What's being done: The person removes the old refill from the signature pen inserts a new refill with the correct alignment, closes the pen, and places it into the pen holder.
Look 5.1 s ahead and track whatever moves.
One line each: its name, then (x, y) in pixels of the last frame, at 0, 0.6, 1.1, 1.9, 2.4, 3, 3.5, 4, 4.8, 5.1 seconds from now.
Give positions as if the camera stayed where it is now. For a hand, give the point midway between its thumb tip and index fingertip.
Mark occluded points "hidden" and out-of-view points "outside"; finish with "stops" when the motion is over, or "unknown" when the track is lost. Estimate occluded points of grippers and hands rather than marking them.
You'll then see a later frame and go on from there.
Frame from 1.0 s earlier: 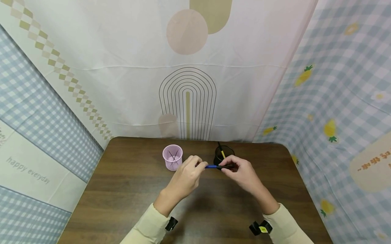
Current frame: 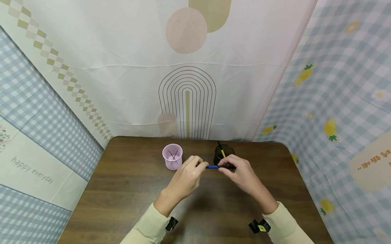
blue pen barrel: (209, 167) (210, 167) (210, 167) (207, 166) (205, 166) (200, 165) (198, 166) (196, 168) (195, 179) (194, 182)
black pen grip section: (226, 167) (227, 167) (228, 167) (230, 166) (232, 166) (233, 166) (235, 166) stops
left hand: (206, 166) (208, 166) (207, 166) (205, 165) (202, 165) (197, 164) (196, 164) (196, 168) (194, 179) (193, 182)
right hand: (220, 168) (220, 169) (221, 168) (223, 168) (225, 168) (226, 167) stops

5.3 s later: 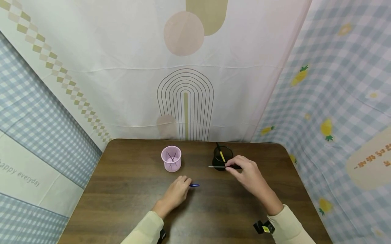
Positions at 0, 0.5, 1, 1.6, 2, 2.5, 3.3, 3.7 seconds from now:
left hand: (191, 186) (190, 188) (190, 188) (192, 184) (195, 169) (203, 163) (217, 165) (215, 165)

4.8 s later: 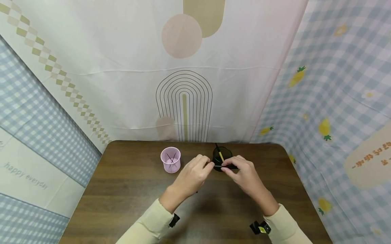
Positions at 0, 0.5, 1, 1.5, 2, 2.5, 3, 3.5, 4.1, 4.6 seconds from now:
thin pen refill: (217, 166) (215, 166) (213, 166) (211, 165) (210, 166) (207, 166) (203, 165) (202, 165) (203, 168) (203, 171)
left hand: (211, 165) (207, 165) (205, 164) (204, 164) (201, 165) (197, 165) (194, 164) (192, 166) (194, 169) (193, 171)

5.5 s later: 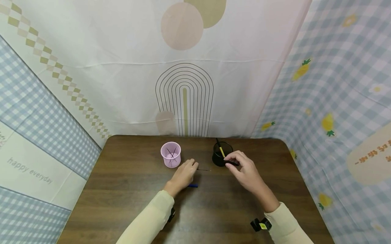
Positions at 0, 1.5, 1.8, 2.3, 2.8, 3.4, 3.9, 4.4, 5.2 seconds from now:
left hand: (195, 168) (196, 175) (195, 175) (193, 169) (184, 162) (171, 155) (169, 151) (173, 149) (176, 150)

